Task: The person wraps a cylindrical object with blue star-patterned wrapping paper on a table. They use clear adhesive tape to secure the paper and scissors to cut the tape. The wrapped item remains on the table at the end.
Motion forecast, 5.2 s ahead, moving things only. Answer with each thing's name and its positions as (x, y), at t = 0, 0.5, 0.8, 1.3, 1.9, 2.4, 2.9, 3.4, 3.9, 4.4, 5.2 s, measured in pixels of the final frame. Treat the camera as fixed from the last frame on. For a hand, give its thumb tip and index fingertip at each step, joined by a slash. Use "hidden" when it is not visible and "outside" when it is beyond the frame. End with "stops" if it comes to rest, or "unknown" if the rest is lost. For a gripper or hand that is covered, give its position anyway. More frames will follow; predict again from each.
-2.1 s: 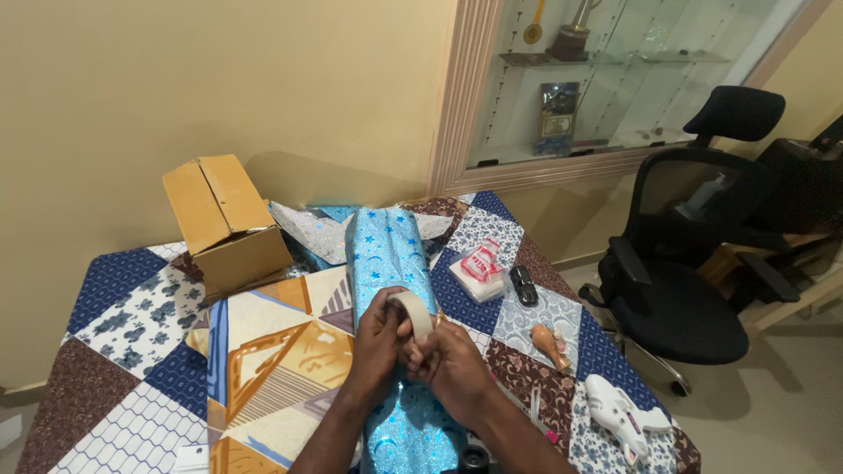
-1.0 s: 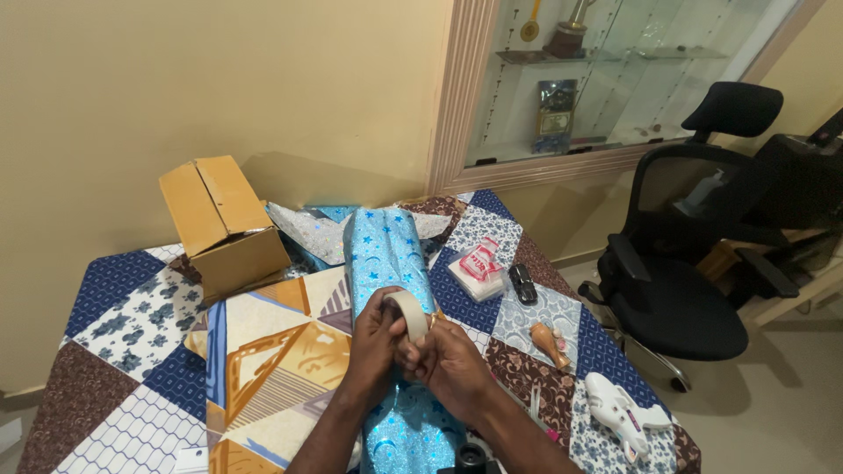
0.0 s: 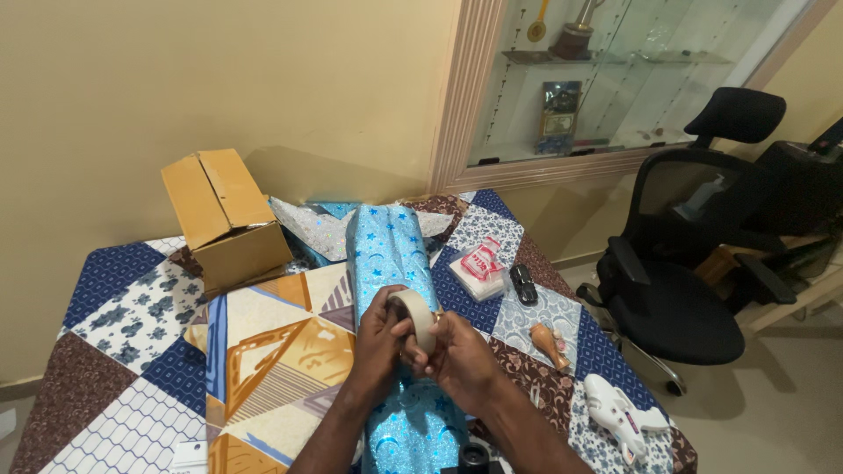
right hand: (437, 320)/(408, 332) (431, 322)/(408, 332) (425, 332)/(420, 343) (425, 338)/(418, 343) (430, 334)/(421, 343) (429, 336)/(419, 341) (428, 341)/(420, 342) (436, 323)/(414, 338) (437, 325)/(409, 337) (435, 319)/(403, 327) (430, 329)/(412, 337)

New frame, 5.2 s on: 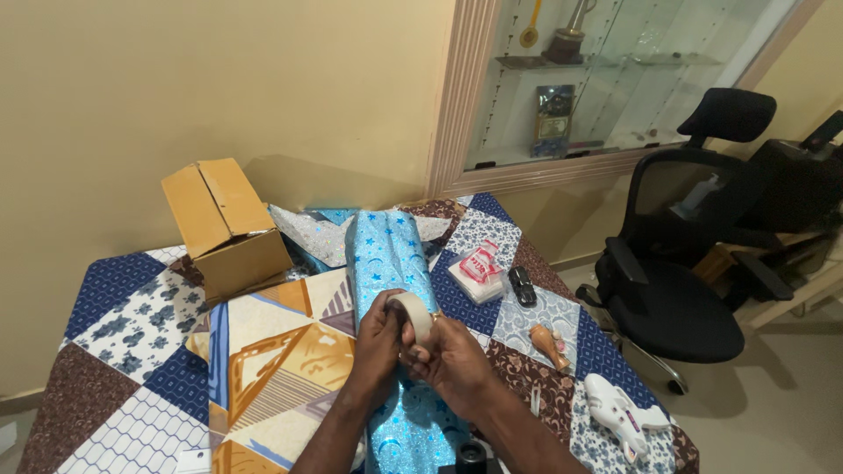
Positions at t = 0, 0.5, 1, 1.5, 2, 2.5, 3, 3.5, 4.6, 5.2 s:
left hand: (394, 296)/(412, 295) (397, 299)/(415, 299) (396, 299)/(414, 297) (396, 300)/(414, 298) (397, 300)/(413, 298) (396, 297)/(414, 295) (395, 301)/(412, 299) (395, 300)/(413, 298) (400, 304)/(410, 298) (400, 314)/(406, 297)

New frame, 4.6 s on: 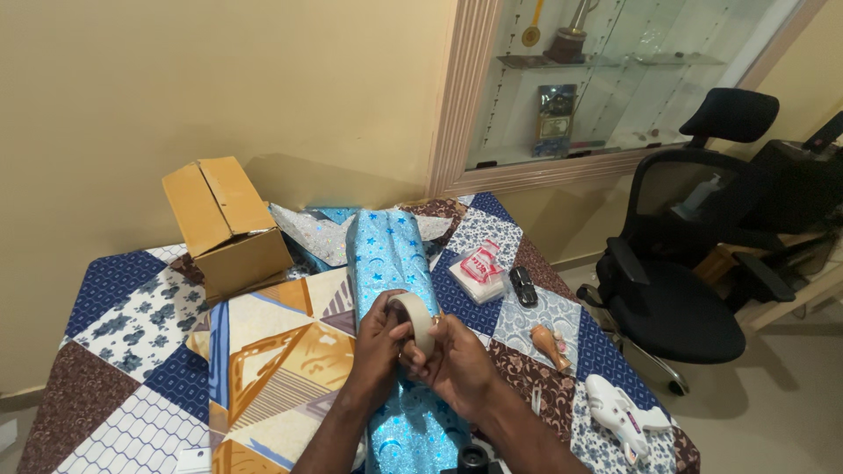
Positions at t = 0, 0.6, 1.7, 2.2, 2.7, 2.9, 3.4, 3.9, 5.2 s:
roll of clear adhesive tape: (412, 325) (408, 324) (412, 323) (413, 324) (409, 322) (405, 324) (424, 325) (449, 324) (417, 356)
left hand: (401, 305)/(411, 298) (401, 314)/(407, 298) (399, 299)/(414, 300) (396, 297)/(416, 296) (393, 295)/(411, 298) (396, 303)/(406, 300) (399, 298)/(424, 282) (440, 335)/(436, 308) (403, 329)/(415, 322)
right hand: (434, 324)/(407, 334) (429, 320)/(402, 328) (435, 319)/(405, 335) (431, 324)/(409, 338) (426, 329)/(404, 334) (431, 334)/(398, 323) (441, 337)/(418, 326) (468, 347)/(443, 326) (426, 382)/(437, 324)

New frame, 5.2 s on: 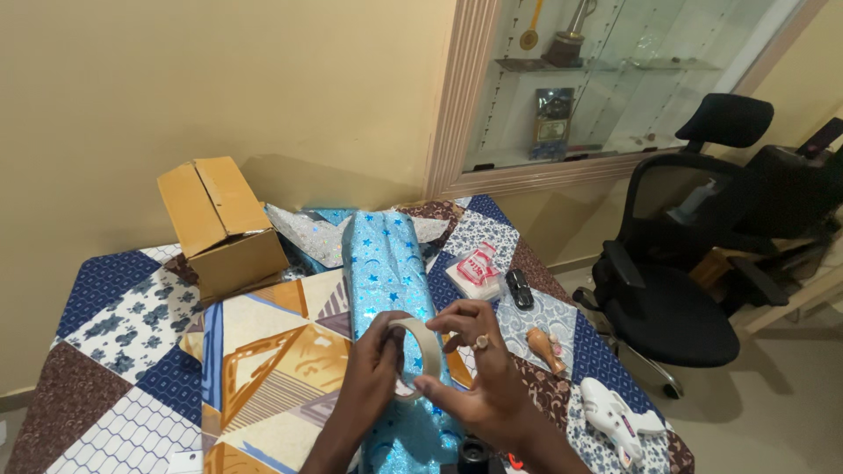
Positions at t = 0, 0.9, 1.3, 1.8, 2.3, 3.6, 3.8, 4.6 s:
right hand: (422, 384)/(434, 326) (423, 326)/(431, 302) (426, 326)/(436, 305) (426, 329)/(440, 304) (426, 331)/(445, 311) (445, 345)/(432, 361) (441, 347)/(430, 361) (438, 349)/(425, 357)

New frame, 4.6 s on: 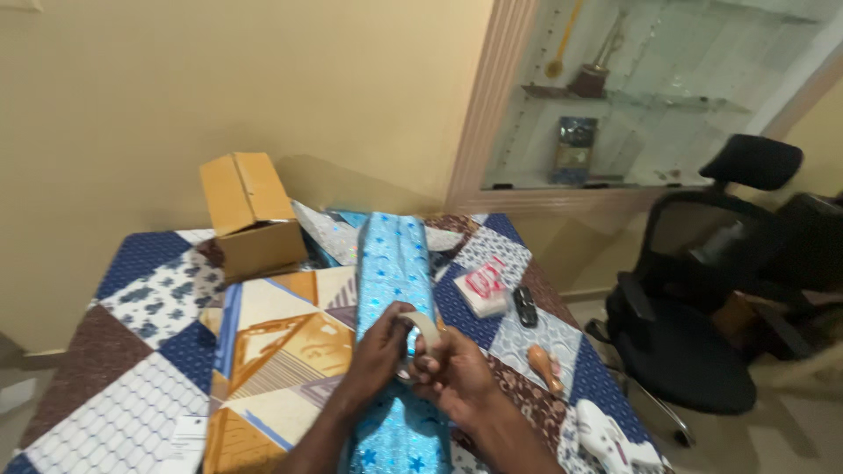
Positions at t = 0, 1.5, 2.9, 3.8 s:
right hand: (436, 343)/(424, 348) (426, 332)/(408, 343) (423, 339)/(418, 344) (412, 347)/(406, 346)

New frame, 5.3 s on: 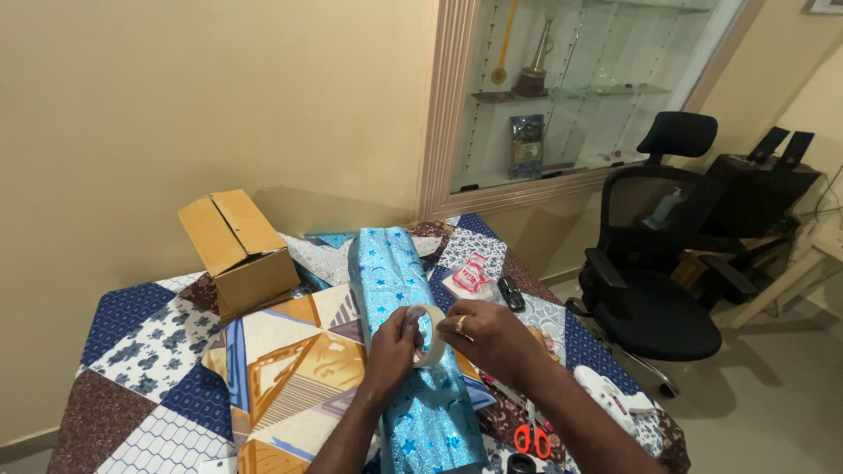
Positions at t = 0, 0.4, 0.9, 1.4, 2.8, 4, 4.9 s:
right hand: (444, 338)/(441, 331) (442, 341)/(443, 333) (442, 337)/(445, 328) (454, 327)/(441, 326) (430, 336)/(417, 337) (428, 342)/(421, 339) (427, 347)/(419, 337)

